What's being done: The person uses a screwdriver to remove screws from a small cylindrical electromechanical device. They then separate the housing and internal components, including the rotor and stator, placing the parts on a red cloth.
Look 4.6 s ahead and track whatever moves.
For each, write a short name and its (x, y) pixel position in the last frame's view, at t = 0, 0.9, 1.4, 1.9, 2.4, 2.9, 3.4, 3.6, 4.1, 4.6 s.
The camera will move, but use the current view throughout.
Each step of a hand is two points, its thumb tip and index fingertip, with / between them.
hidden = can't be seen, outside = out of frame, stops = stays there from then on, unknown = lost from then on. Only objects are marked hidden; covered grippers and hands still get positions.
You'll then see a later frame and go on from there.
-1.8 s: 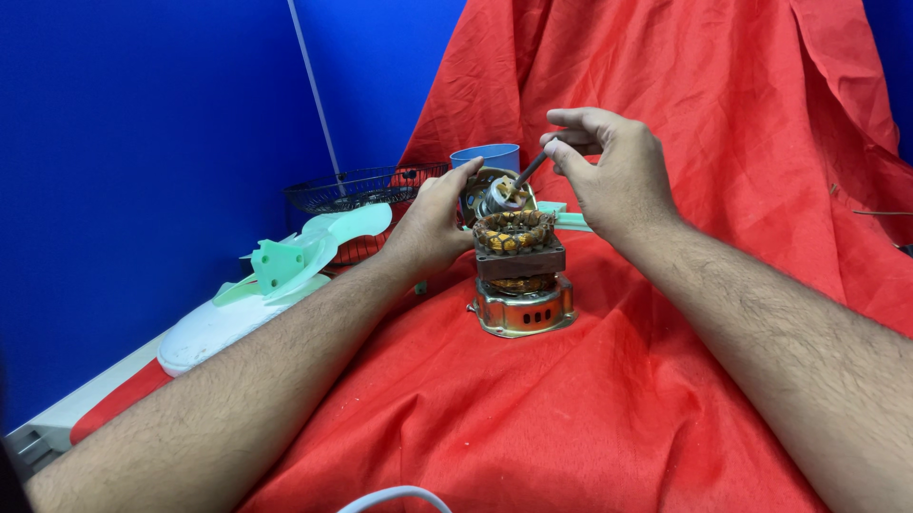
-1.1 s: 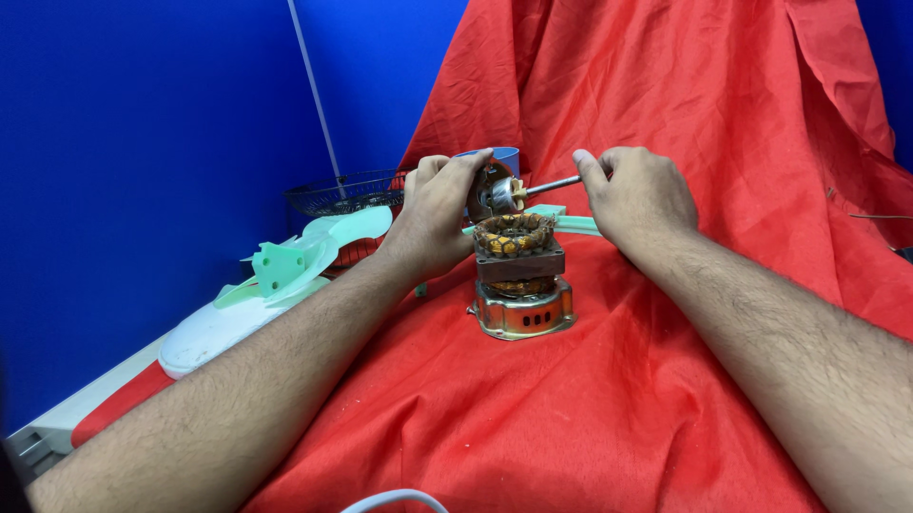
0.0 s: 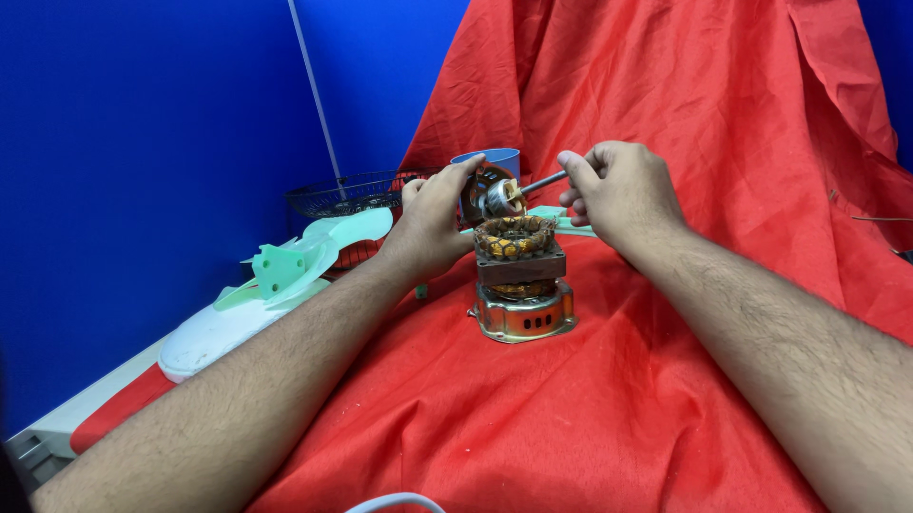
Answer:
rotor with steel shaft: (511, 197) (506, 198) (514, 210) (515, 209) (508, 208) (488, 208) (488, 205) (494, 205) (505, 192) (502, 194)
brass motor end cover with bracket: (481, 190) (489, 193) (496, 213) (496, 215) (501, 207) (501, 207) (518, 207) (518, 205) (525, 186) (524, 187)
left hand: (494, 240)/(481, 157) (493, 244)/(478, 159) (507, 257)/(504, 183) (498, 268)/(505, 187) (506, 209)/(513, 192) (478, 198)/(486, 191) (480, 190)/(496, 178) (483, 193)/(493, 184) (479, 179)/(479, 180) (477, 175)/(468, 187)
right hand: (564, 156)/(574, 189) (503, 171)/(497, 162) (506, 178)/(496, 169) (508, 186)/(506, 176) (509, 179)/(500, 168) (539, 227)/(540, 178) (530, 240)/(527, 180) (523, 242)/(528, 191) (529, 226)/(536, 164) (527, 229)/(534, 161)

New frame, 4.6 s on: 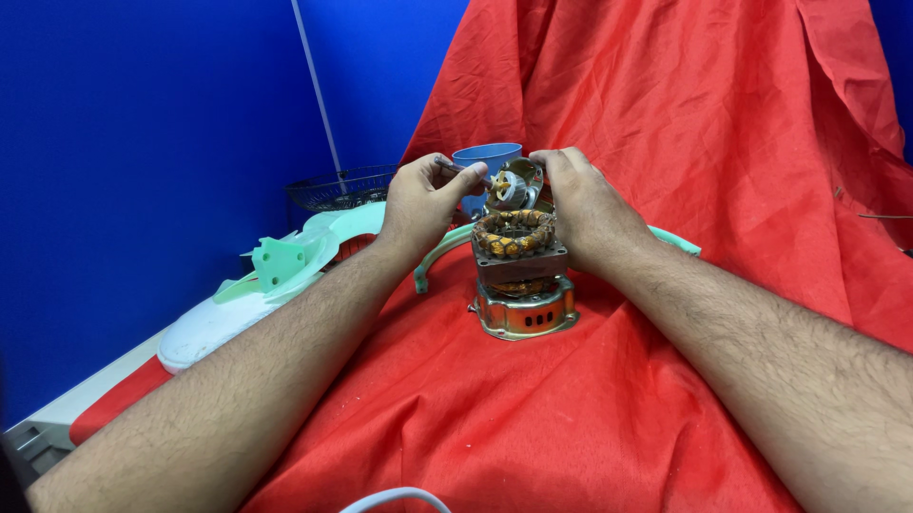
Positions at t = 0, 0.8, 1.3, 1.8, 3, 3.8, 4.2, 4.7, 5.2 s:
rotor with steel shaft: (505, 188) (498, 192) (519, 200) (506, 203) (503, 203) (504, 210) (504, 210) (504, 208) (488, 176)
brass motor end cover with bracket: (526, 181) (523, 183) (541, 196) (533, 195) (533, 196) (535, 209) (534, 207) (506, 201) (506, 201)
left hand: (479, 169)/(470, 181) (465, 168)/(461, 194) (475, 197)/(473, 189) (455, 170)/(444, 213) (452, 164)/(444, 212) (477, 176)/(461, 209) (480, 178)/(467, 211) (482, 182)/(469, 207) (455, 149)/(457, 169)
right hand: (530, 223)/(537, 155) (532, 237)/(531, 160) (534, 241)/(546, 176) (534, 231)/(536, 177) (537, 231)/(539, 179) (539, 254)/(541, 189) (543, 256)/(543, 178) (559, 212)/(563, 163) (544, 259)/(545, 185)

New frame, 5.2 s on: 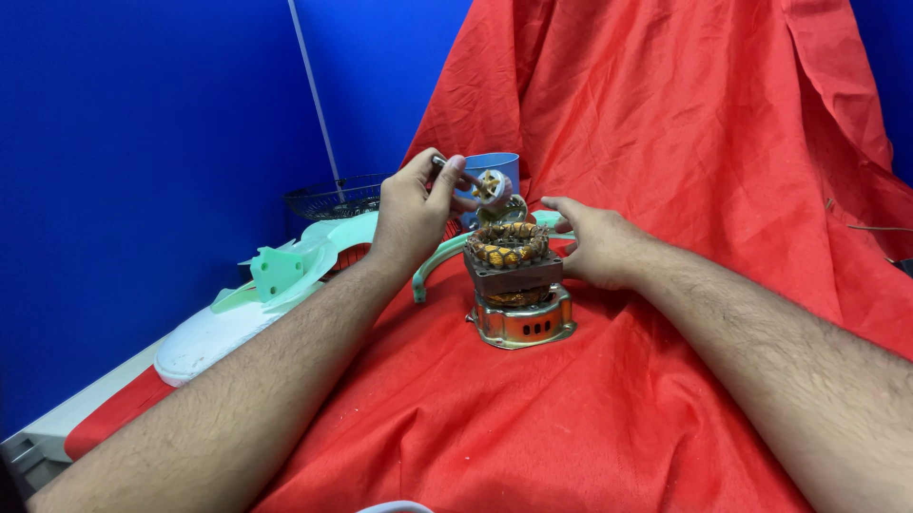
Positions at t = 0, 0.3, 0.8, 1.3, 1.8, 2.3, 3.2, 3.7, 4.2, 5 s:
rotor with steel shaft: (491, 188) (488, 197) (482, 184) (478, 176) (482, 168) (477, 162) (469, 154) (479, 160) stops
brass motor end cover with bracket: (506, 214) (506, 214) (506, 214) (506, 214) (499, 220) (520, 210) (530, 169) (519, 174) stops
left hand: (459, 162)/(460, 181) (455, 158)/(457, 181) (437, 147)/(445, 169) (413, 131)/(428, 156) (413, 120)/(428, 148) (409, 120)/(423, 145) (400, 115)/(416, 141) (410, 118)/(426, 146) stops
right hand: (545, 270)/(546, 198) (546, 249)/(553, 184) (541, 237)/(561, 184) (541, 241)/(553, 190) (517, 261)/(500, 190) (543, 244)/(538, 214) (543, 194)/(544, 156) (529, 197)/(532, 158) (526, 205)/(526, 163) (524, 208)/(525, 164)

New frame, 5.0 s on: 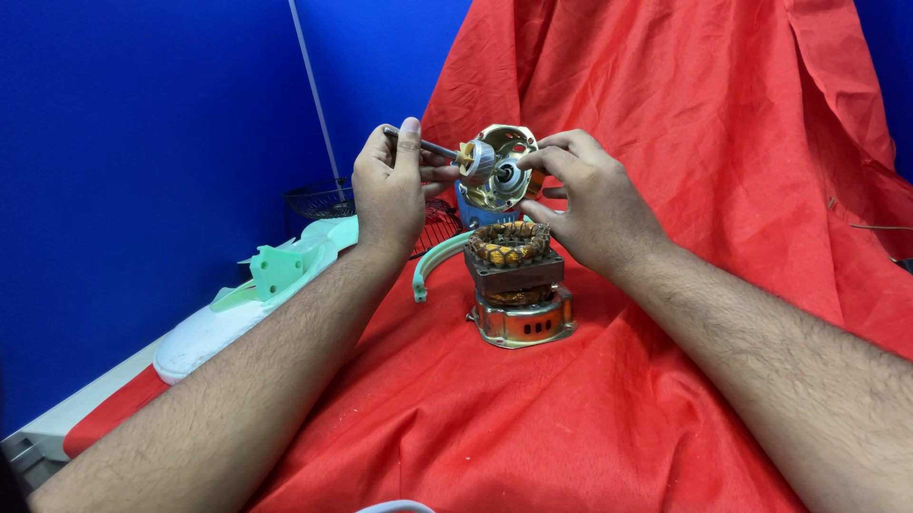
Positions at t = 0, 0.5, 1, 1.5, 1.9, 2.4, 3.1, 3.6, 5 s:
rotor with steel shaft: (474, 161) (479, 164) (481, 163) (460, 156) (436, 144) (431, 145) (465, 203) (464, 227) (472, 210)
brass motor end cover with bracket: (504, 168) (504, 171) (508, 171) (516, 172) (523, 186) (549, 148) (559, 182) (566, 218) (556, 185)
left hand: (408, 121)/(423, 147) (425, 121)/(432, 151) (422, 120)/(429, 149) (384, 129)/(404, 153) (393, 162)/(398, 175) (397, 165)/(397, 177) (426, 147)/(428, 174) (446, 167)/(443, 195) (480, 213)/(464, 214)
right hand: (521, 206)/(521, 162) (521, 209)/(520, 165) (523, 206)/(522, 162) (529, 200)/(535, 166) (537, 202)/(559, 185) (595, 152)/(563, 175) (564, 184)/(574, 151) (568, 202)/(560, 182) (554, 221)/(580, 189)

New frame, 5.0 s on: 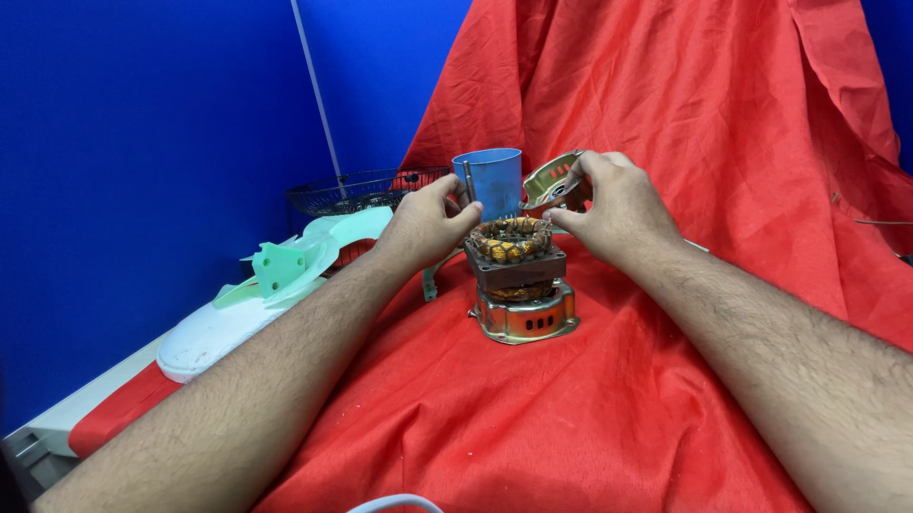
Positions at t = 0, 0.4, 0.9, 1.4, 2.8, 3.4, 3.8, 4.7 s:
rotor with steel shaft: (471, 207) (473, 211) (504, 207) (532, 209) (546, 220) (544, 230) (542, 231) (547, 242)
brass motor end cover with bracket: (555, 181) (565, 209) (580, 222) (569, 223) (581, 204) stops
stator with copper windings: (515, 261) (515, 261) (515, 261) (515, 261) (515, 257) (485, 230) (492, 243) (497, 247)
left hand: (478, 209)/(462, 210) (488, 224)/(477, 218) (511, 225)/(505, 220) (525, 231)/(519, 221) (513, 277)/(515, 226) (487, 253)/(474, 205) (494, 262)/(480, 217) (496, 221)/(486, 184)
right hand: (553, 217)/(579, 185) (560, 245)/(584, 227) (585, 253)/(614, 229) (577, 238)/(588, 218) (558, 184)/(571, 165) (559, 190)/(560, 190) (551, 203)/(559, 211) (559, 254)/(569, 252)

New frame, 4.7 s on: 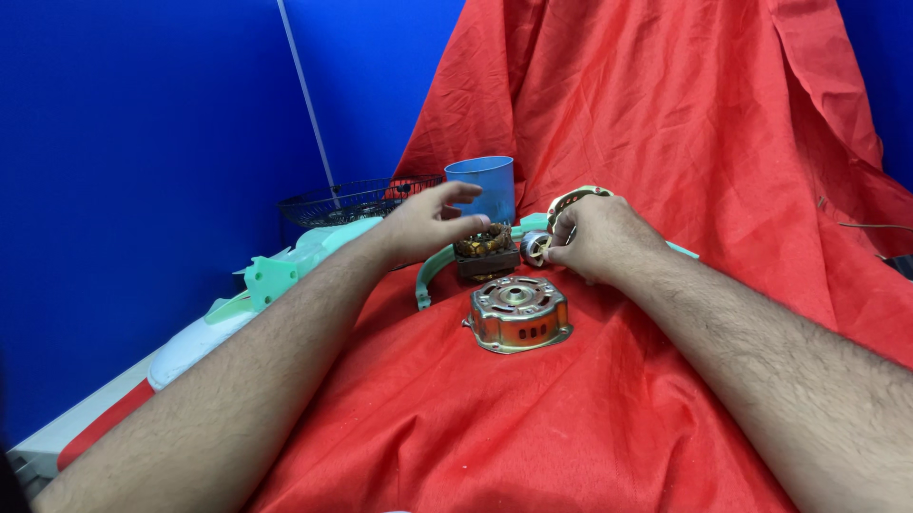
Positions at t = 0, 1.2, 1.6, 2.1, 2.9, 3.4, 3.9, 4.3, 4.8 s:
brass motor housing with vent slots: (518, 313) (431, 244) (437, 252) (433, 262) (420, 271) stops
left hand: (487, 227)/(478, 191) (434, 249)/(432, 228) (439, 271)/(439, 225) (434, 271)/(445, 239) (396, 250)/(380, 225) (385, 224)/(388, 208) (437, 240)/(443, 223) (444, 224)/(439, 215) (464, 241)/(452, 232)
right hand: (550, 260)/(561, 257) (554, 238)/(567, 242) (551, 237)/(566, 243) (555, 241)/(566, 247) (551, 236)/(566, 241) (553, 235)/(561, 237) (542, 224)/(555, 227) (529, 232)/(536, 239) (517, 213)/(544, 246)

